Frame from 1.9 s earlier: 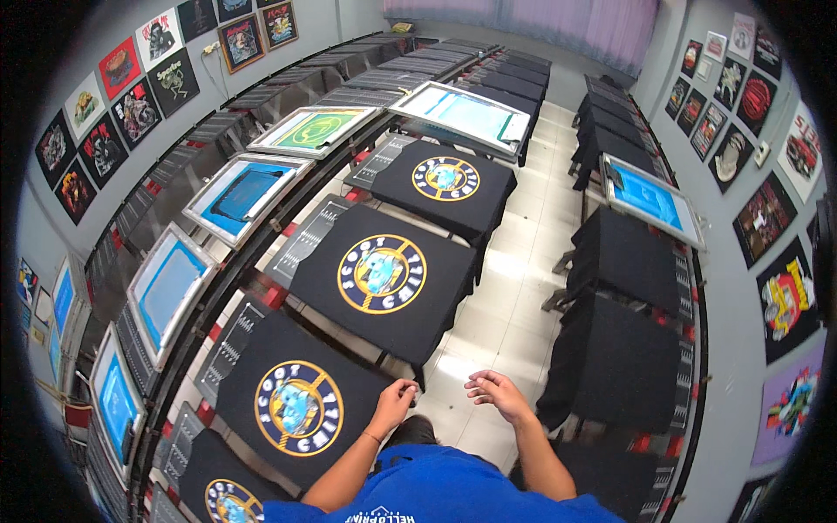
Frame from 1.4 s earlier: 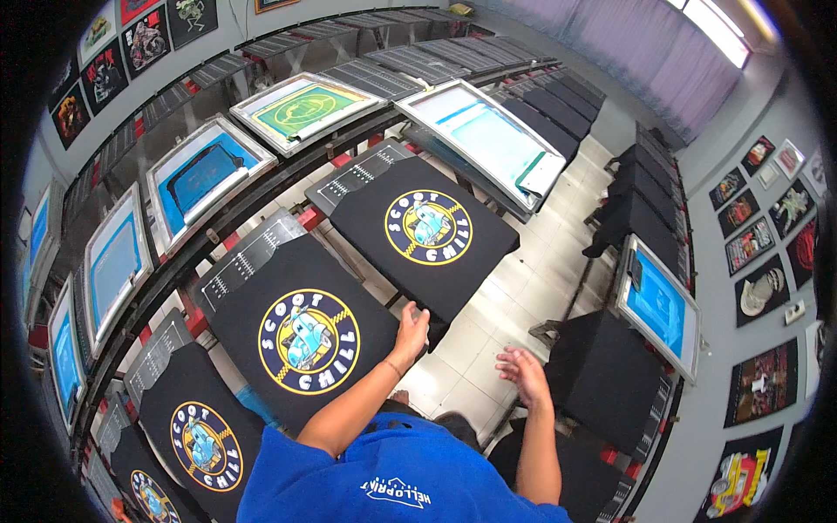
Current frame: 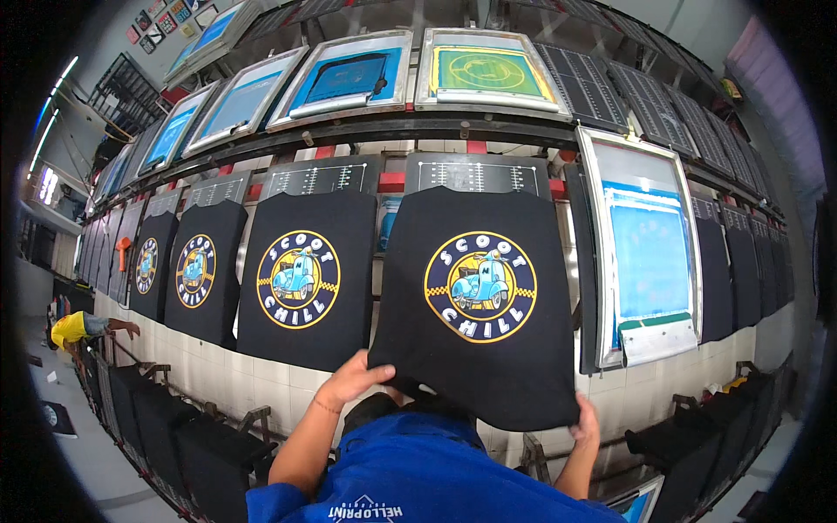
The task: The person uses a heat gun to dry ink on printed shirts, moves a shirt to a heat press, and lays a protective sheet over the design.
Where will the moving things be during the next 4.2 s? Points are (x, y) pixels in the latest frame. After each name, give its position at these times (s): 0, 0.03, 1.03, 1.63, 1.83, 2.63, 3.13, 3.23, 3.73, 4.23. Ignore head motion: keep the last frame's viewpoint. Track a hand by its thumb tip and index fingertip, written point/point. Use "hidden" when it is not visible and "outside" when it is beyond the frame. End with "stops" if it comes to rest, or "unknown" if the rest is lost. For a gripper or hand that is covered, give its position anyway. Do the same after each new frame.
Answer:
black Scoot Chill printed shirt: (480, 298) (480, 298) (256, 187) (253, 273) (280, 285) (301, 272) (304, 284) (283, 282) (141, 217) (152, 229)
left hand: (393, 368)/(404, 354) (393, 362)/(404, 344) (136, 162)/(145, 154) (197, 329)/(204, 320) (221, 342)/(228, 336) (236, 326)/(238, 333) (237, 362)/(251, 360) (218, 350)/(231, 342) (82, 257)/(85, 239) (85, 211)/(90, 205)
right hand: (581, 386)/(570, 381) (589, 385)/(579, 380) (376, 56)/(376, 55) (376, 364)/(388, 351) (394, 378)/(400, 370) (389, 326)/(391, 324) (413, 400)/(417, 391) (411, 380)/(424, 361) (94, 216)/(135, 139) (141, 147)/(150, 146)

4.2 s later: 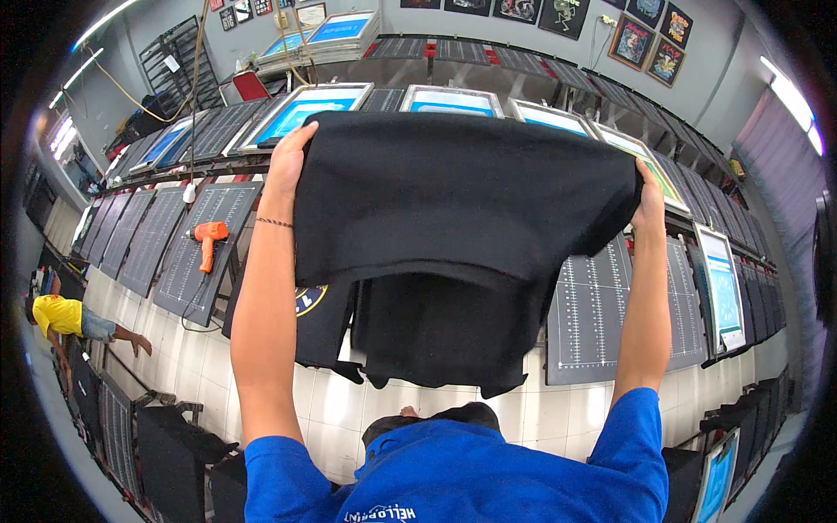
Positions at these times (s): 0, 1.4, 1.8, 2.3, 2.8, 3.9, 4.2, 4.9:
black Scoot Chill printed shirt: (458, 229) (453, 298) (448, 294) (276, 164) (233, 199) (289, 289) (291, 279) (297, 290)
left hand: (310, 123)/(321, 121) (367, 343)/(384, 358) (340, 323)/(337, 315) (163, 158)/(174, 143) (162, 141)/(173, 139) (203, 353)/(206, 352) (230, 297)/(233, 287) (233, 328)/(245, 337)
right hand: (642, 156)/(628, 155) (533, 355)/(512, 360) (575, 345)/(579, 338) (692, 165)/(669, 141) (397, 94)/(394, 99) (375, 405)/(380, 400) (344, 315)/(365, 315) (362, 374)/(357, 377)

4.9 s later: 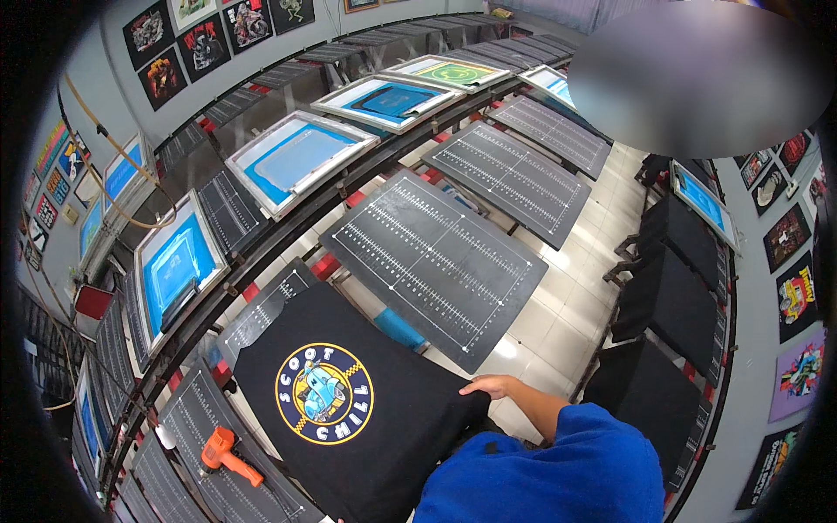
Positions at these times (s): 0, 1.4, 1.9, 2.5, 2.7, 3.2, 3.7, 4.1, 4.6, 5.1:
black Scoot Chill printed shirt: (335, 403) outside hidden hidden hidden hidden hidden hidden hidden hidden
right hand: (458, 388)/(453, 396) (139, 214)/(139, 178) unknown

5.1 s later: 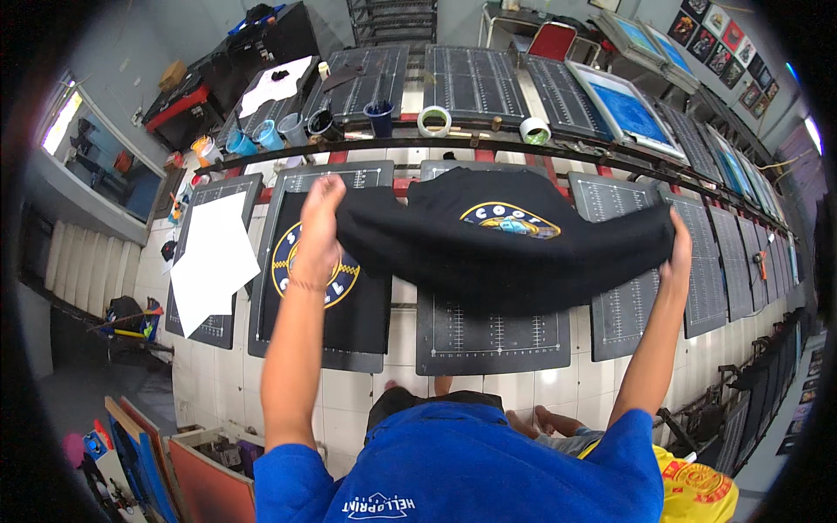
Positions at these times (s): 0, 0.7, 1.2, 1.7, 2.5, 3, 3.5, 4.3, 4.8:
black Scoot Chill printed shirt: (497, 242) (346, 316) (378, 286) (402, 265) (191, 269) (156, 498) outside outside outside
left hand: (340, 181)/(343, 177) (262, 357)/(258, 346) (286, 340)/(285, 332) (333, 210)/(328, 202) (212, 404)/(210, 402) outside unknown
right hand: (673, 210)/(661, 209) (543, 367)/(546, 358) (527, 335)/(533, 334) (493, 197)/(502, 198) (363, 299)/(363, 279) (125, 348)/(131, 342) unknown

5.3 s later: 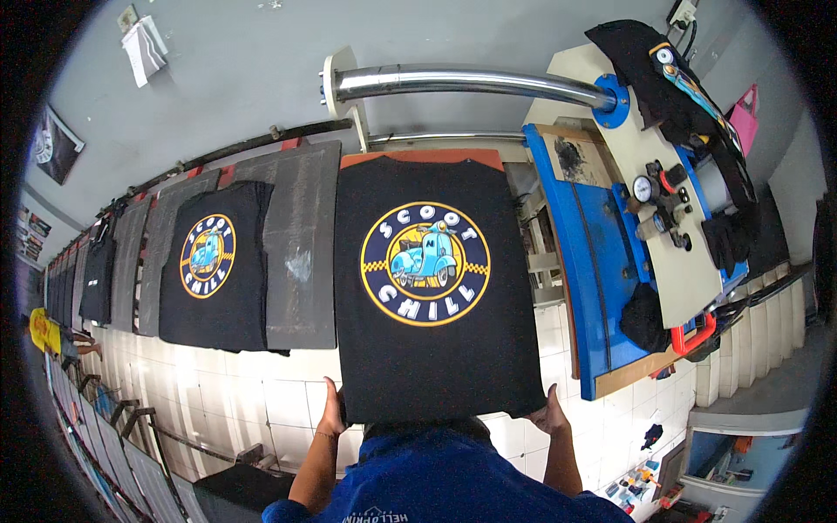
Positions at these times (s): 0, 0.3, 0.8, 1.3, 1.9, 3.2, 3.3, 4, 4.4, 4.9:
black Scoot Chill printed shirt: (429, 285) (431, 300) (435, 309) (431, 295) (434, 295) (437, 372) stops
white protective paper sheet: hidden hidden hidden hidden hidden outside outside (546, 440) (450, 354) (436, 262)
left hand: (327, 374)/(356, 373) (323, 403)/(330, 395) (329, 384)/(352, 383) (313, 328)/(328, 326) (288, 311)/(289, 312) (401, 431)/(394, 425) (418, 441)/(413, 434) (493, 485)/(504, 460) (398, 308)/(399, 305) (371, 226)/(365, 227)
right hand: (554, 382)/(522, 387) (562, 393)/(553, 386) (553, 368)/(532, 367) (533, 313)/(515, 316) (553, 298)/(539, 291) (483, 516)/outside (487, 511)/outside (544, 485)/(539, 481) (591, 438)/(598, 424) (690, 357)/(692, 350)

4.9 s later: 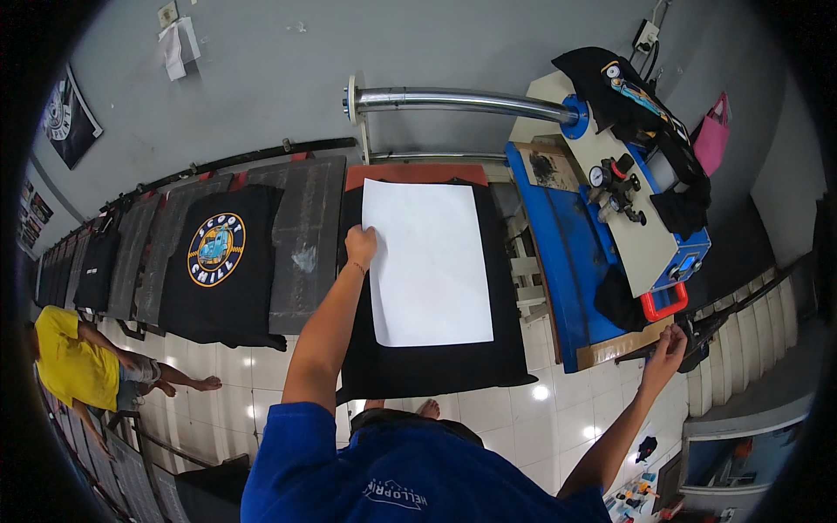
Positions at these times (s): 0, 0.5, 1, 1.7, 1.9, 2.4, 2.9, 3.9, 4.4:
white protective paper sheet: (428, 264) (424, 250) (425, 249) (445, 247) (445, 247) (445, 247) hidden hidden hidden
blue and cream sliding heat press head: (608, 216) (609, 217) (605, 217) (606, 229) (595, 236) (590, 239) (581, 235) (571, 226) (576, 215)
left hand: (372, 229)/(366, 231) (373, 217)/(362, 220) (372, 244)/(365, 226) (317, 247)/(321, 246) (306, 240)/(310, 241) (301, 239)/(306, 241) (310, 222)/(314, 226) (303, 223)/(307, 226) (293, 226)/(297, 228)
right hand: (668, 332)/(670, 327) (656, 320)/(670, 310) (634, 297)/(652, 299) (674, 312)/(679, 301) (683, 308)/(691, 295) (690, 313)/(695, 311) (692, 302)/(703, 299) (688, 289)/(703, 282) (685, 280)/(700, 271)

